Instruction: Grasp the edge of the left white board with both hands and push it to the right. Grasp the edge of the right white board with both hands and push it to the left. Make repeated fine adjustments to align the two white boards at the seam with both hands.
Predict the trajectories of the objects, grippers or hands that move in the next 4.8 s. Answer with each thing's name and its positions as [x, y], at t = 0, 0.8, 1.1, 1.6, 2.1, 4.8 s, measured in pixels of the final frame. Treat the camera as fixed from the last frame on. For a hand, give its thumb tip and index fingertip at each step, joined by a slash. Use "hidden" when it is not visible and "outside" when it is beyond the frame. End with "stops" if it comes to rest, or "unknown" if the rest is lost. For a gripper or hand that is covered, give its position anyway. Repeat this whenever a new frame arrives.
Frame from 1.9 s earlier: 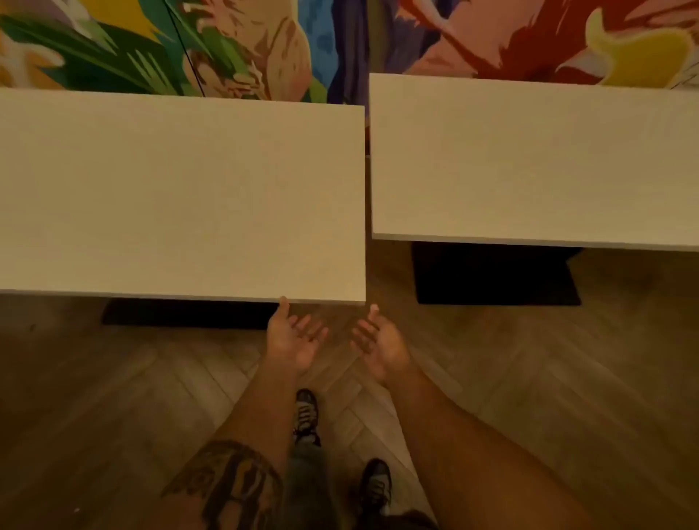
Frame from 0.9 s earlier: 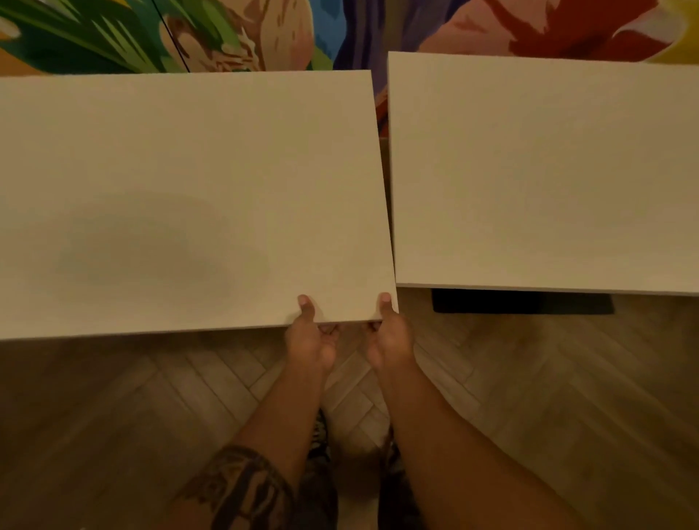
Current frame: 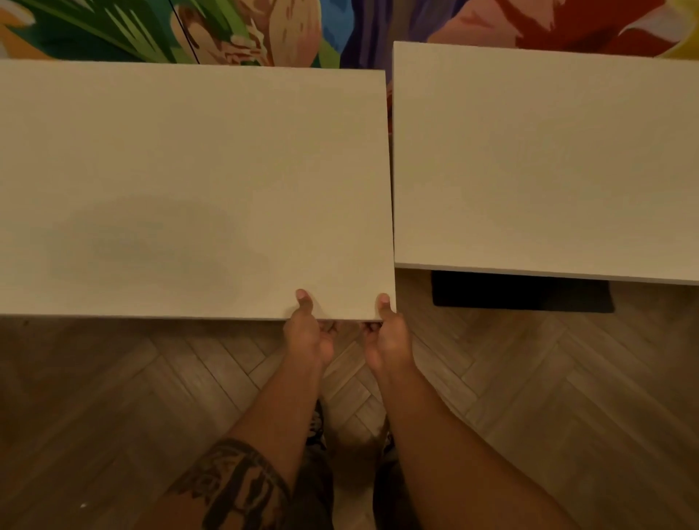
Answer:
white rectangular tabletop: [181, 187] [213, 190] [213, 190] [213, 190] [213, 190] [198, 188]
white rectangular tabletop: [565, 161] [565, 161] [558, 161] [560, 169] [564, 183] [555, 185]
left hand: [309, 290]/[323, 295] [432, 287]/[436, 292] [415, 239]/[437, 249] [414, 248]/[432, 256] [415, 274]/[431, 283] [348, 291]/[352, 294]
right hand: [378, 298]/[374, 300] [453, 252]/[448, 260] [448, 250]/[443, 254] [451, 261]/[447, 267] [459, 284]/[460, 285] [365, 314]/[363, 322]

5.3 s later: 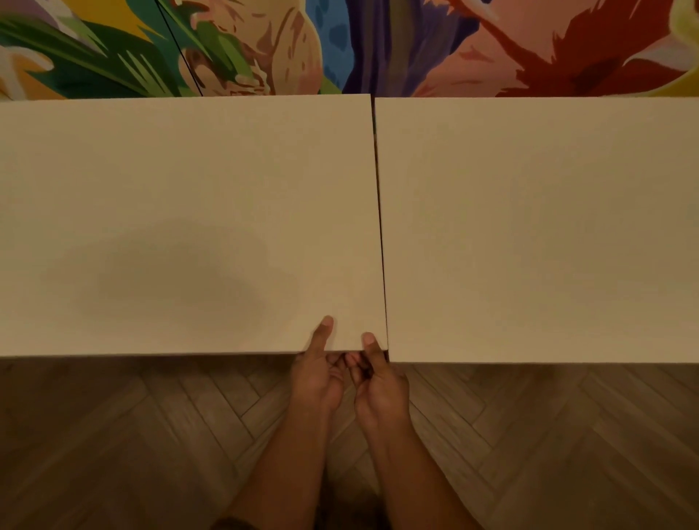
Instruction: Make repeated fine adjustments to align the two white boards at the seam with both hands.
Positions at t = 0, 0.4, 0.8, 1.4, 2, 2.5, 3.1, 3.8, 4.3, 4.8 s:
white rectangular tabletop: [180, 222] [172, 225] [171, 229] [176, 223] [166, 223] [171, 227] stops
white rectangular tabletop: [556, 226] [556, 226] [556, 226] [556, 226] [556, 226] [604, 225] [584, 225] stops
left hand: [339, 322]/[342, 325] [340, 329]/[343, 331] [339, 335]/[347, 339] [346, 324]/[354, 329] [348, 332]/[356, 336] [411, 351]/[407, 353] [410, 360]/[405, 363] [411, 354]/[402, 362] [345, 333]/[359, 338] [349, 339]/[357, 342]
right hand: [361, 343]/[357, 350] [362, 345]/[357, 350] [362, 355]/[360, 361] [365, 344]/[359, 355] [374, 351]/[364, 359] [427, 341]/[424, 352] [427, 349]/[425, 359] [420, 347]/[420, 356] [389, 341]/[377, 354] [381, 347]/[372, 356]

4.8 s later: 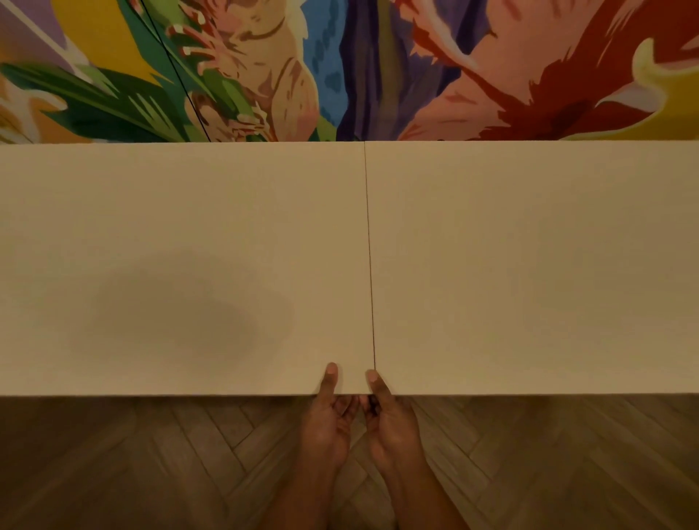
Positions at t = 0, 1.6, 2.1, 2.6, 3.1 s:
left hand: [340, 371]/[348, 373] [346, 370]/[351, 368] [348, 374]/[352, 374] [352, 369]/[359, 370] [361, 378]/[366, 379]
right hand: [370, 378]/[363, 387] [397, 377]/[392, 383] [397, 374]/[388, 382] [394, 386]/[388, 389] [392, 386]/[388, 395]

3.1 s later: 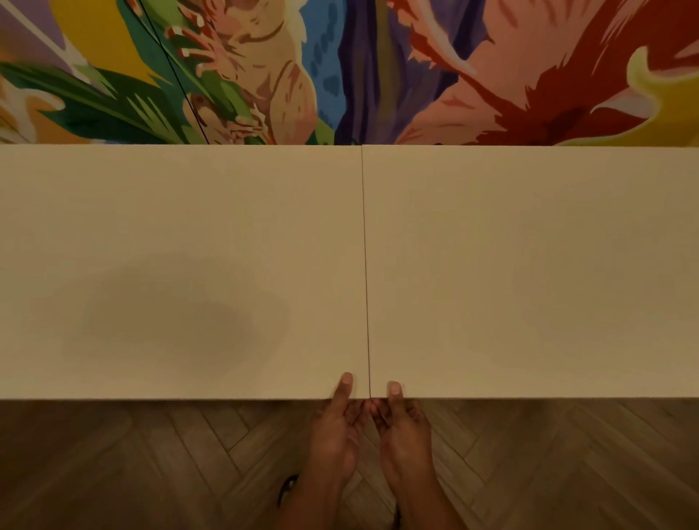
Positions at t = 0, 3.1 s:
white rectangular tabletop: [545, 268] [529, 262]
right hand: [387, 390]/[382, 398] [383, 375]/[360, 406]

